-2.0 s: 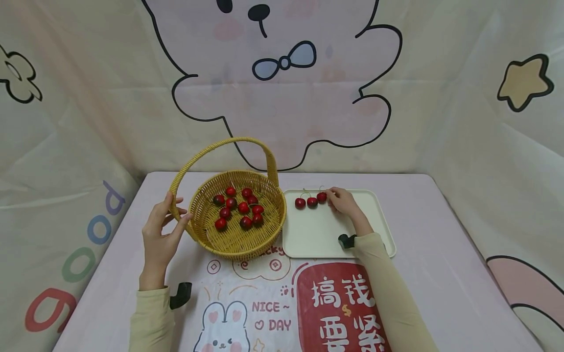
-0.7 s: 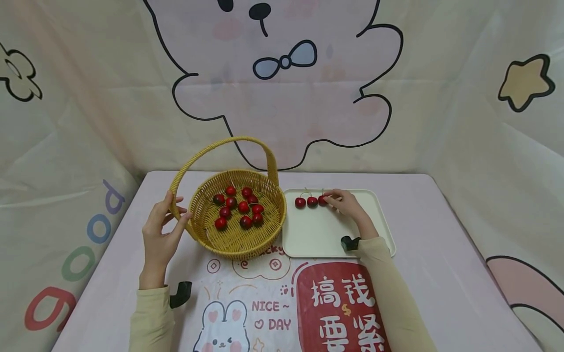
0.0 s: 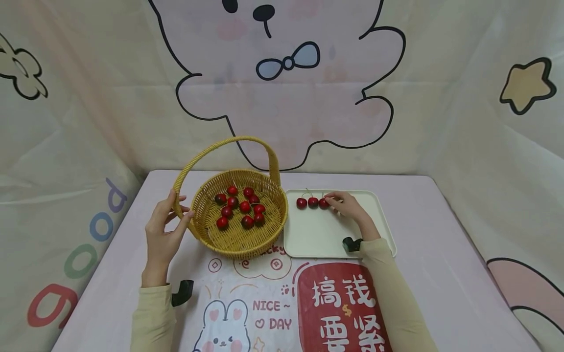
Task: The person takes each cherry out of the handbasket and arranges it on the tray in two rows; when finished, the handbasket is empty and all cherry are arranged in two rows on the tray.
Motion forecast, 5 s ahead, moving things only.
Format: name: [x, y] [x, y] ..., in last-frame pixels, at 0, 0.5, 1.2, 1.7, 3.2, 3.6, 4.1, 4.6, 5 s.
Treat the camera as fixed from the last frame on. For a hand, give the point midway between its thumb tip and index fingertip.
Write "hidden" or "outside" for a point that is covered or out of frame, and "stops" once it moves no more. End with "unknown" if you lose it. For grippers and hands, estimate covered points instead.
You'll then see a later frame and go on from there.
red cherry: [245, 207] [245, 207] [245, 207] [245, 207] [245, 207] [245, 206] [243, 202] [238, 196] [239, 191]
right hand: [330, 199] [333, 192] [312, 181] [282, 179] [245, 200] [244, 205] [242, 203] [237, 197] [238, 193]

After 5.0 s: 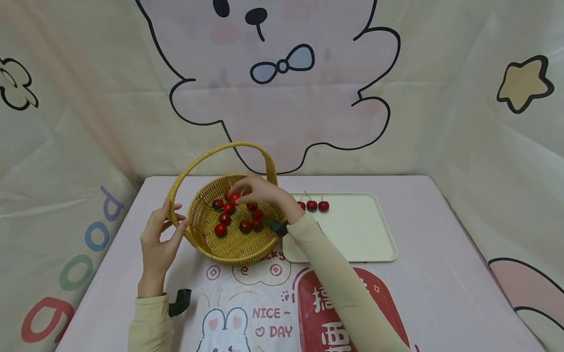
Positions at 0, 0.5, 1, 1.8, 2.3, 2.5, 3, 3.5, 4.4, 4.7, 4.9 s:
red cherry: [234, 198] [241, 192] [255, 191] [281, 186] [299, 188] [307, 190] [326, 191] [334, 197] [334, 205] stops
right hand: [235, 199] [241, 192] [256, 190] [287, 187] [304, 189] [311, 190] [331, 191] [338, 197] [339, 204] stops

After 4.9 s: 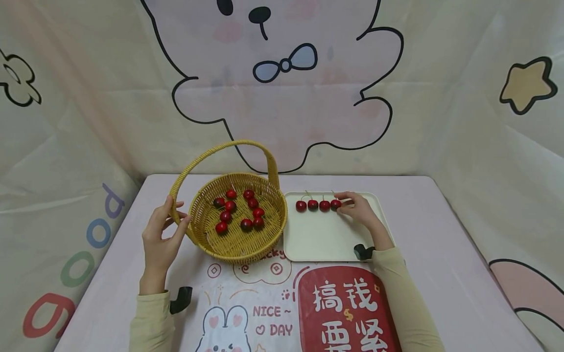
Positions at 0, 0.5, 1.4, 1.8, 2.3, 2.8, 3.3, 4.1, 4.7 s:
red cherry: [258, 224] [258, 224] [258, 224] [258, 224] [258, 224] [259, 222] [258, 221] [255, 212] [255, 202]
right hand: [342, 203] [341, 194] [291, 190] [263, 205] [257, 218] [257, 225] [256, 224] [254, 213] [258, 203]

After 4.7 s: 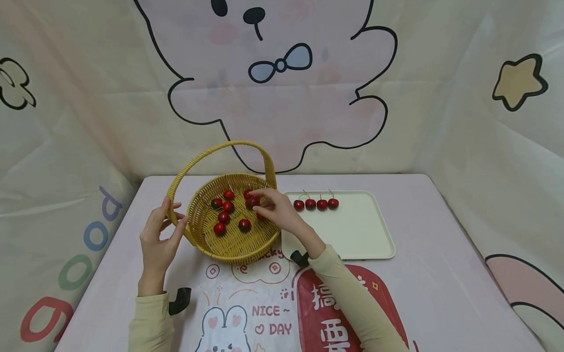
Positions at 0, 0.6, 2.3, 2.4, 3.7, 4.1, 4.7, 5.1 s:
red cherry: [252, 201] [282, 193] [299, 220] stops
right hand: [255, 202] [285, 194] [300, 223] [300, 224] [273, 201] [253, 195] [239, 191] [237, 191]

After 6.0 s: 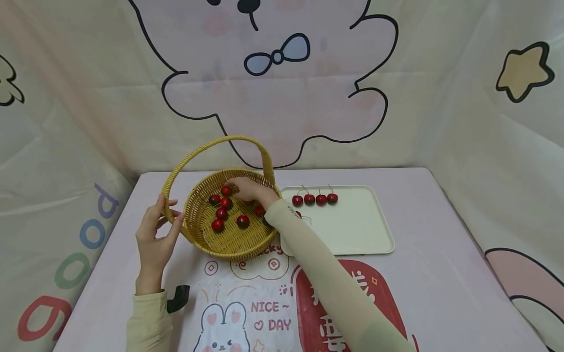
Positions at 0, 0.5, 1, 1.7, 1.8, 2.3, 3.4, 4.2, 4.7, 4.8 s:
red cherry: [227, 191] [227, 194] [230, 197] [228, 198] [227, 197] [220, 197] [225, 192] [250, 194] [274, 196] [278, 196]
right hand: [231, 191] [230, 195] [231, 201] [229, 202] [226, 201] [220, 199] [220, 196] [249, 196] [274, 197] [279, 198]

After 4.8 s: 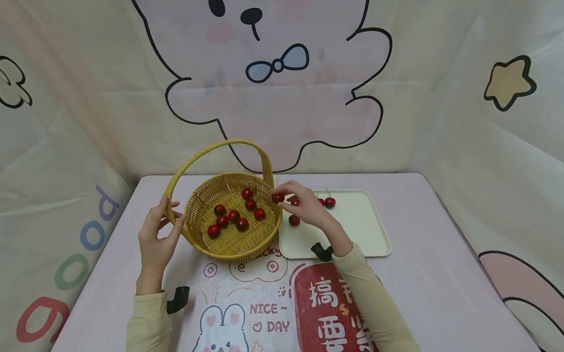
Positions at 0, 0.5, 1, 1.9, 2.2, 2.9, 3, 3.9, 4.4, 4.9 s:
red cherry: [278, 198] [296, 203] [304, 217] [306, 226] [305, 223] [307, 219] stops
right hand: [278, 200] [297, 207] [306, 221] [308, 230] [307, 227] [310, 221] [310, 222] [313, 221] [308, 210] [289, 200]

